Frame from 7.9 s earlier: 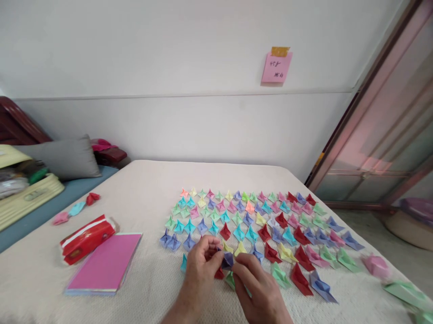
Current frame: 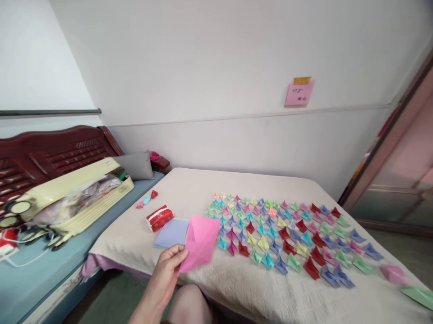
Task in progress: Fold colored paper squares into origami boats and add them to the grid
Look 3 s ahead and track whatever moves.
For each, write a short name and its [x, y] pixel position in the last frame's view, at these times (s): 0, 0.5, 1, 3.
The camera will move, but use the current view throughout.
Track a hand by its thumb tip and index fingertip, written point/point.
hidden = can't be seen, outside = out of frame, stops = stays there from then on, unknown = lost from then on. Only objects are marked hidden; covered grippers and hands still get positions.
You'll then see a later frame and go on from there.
pink paper square: [200, 242] outside outside outside
left hand: [189, 248]/[188, 257] outside outside outside

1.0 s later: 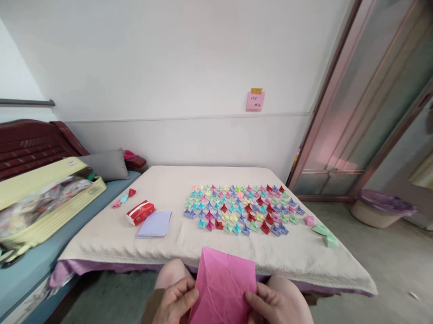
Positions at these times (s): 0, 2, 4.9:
pink paper square: [224, 288] [239, 273] [235, 269]
left hand: [198, 288]/[200, 296] [216, 273]/[225, 265] [212, 272]/[214, 256]
right hand: [243, 289]/[242, 301] [243, 279]/[236, 284] unknown

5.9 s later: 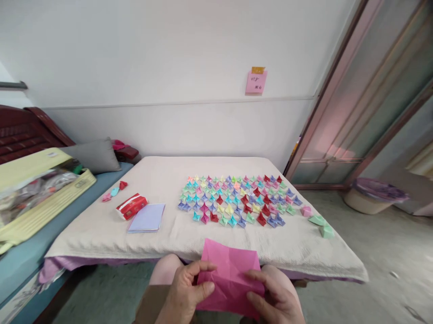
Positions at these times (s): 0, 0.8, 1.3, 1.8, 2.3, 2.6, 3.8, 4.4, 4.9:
pink paper square: [230, 278] [239, 269] [224, 276] [223, 281] [226, 314] [227, 300] [222, 193] stops
left hand: [215, 285]/[216, 269] [201, 266]/[200, 273] [214, 269]/[217, 271] [209, 281]/[214, 282] outside/[223, 321] [218, 311]/[222, 308] [219, 192]/[219, 195] [220, 197]/[221, 198] [220, 197]/[216, 194]
right hand: [248, 290]/[244, 278] [259, 293]/[250, 291] unknown

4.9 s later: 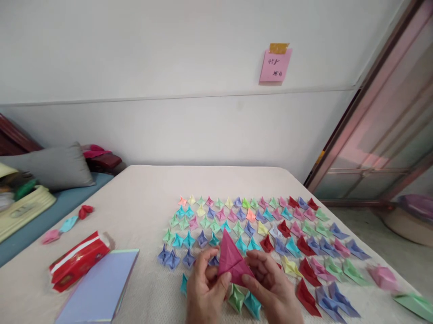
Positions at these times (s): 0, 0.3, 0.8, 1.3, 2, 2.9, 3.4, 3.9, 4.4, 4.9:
pink paper square: [232, 260] [239, 269] [233, 266] [235, 267] [233, 266] [233, 266] [241, 277] [233, 281] [234, 282] [241, 290]
left hand: [229, 269]/[220, 253] [242, 283]/[238, 285] [234, 271]/[233, 277] [234, 275]/[236, 274] [233, 273]/[233, 277] [234, 275]/[235, 274] [232, 270]/[233, 298] [230, 286]/[232, 280] [227, 275]/[226, 277] [231, 282]/[220, 289]
right hand: [244, 270]/[247, 256] [241, 273]/[242, 282] [249, 275]/[248, 268] [247, 276]/[246, 275] [248, 277]/[246, 269] [246, 276]/[244, 279] [243, 278]/[241, 288] [244, 287]/[237, 293] [250, 277]/[244, 280] [252, 284]/[260, 298]

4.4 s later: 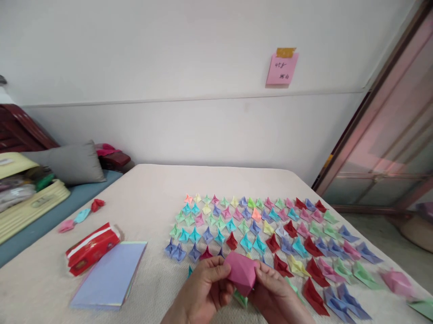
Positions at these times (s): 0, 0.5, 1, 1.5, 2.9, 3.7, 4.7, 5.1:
pink paper square: [241, 271] [248, 278] [245, 270] [248, 270] [248, 272] [244, 269] [246, 274] [250, 276]
left hand: [234, 264]/[232, 267] [238, 269]/[227, 276] [245, 278]/[238, 263] [240, 270]/[236, 252] [238, 275]/[239, 277] [238, 273]/[238, 251] [240, 277]/[243, 288] [242, 283]/[243, 297]
right hand: [256, 266]/[250, 270] [259, 271]/[266, 286] [252, 270]/[256, 252] [256, 273]/[255, 253] [257, 276]/[258, 275] [254, 270]/[253, 272] [255, 278]/[259, 287] [258, 279]/[266, 295]

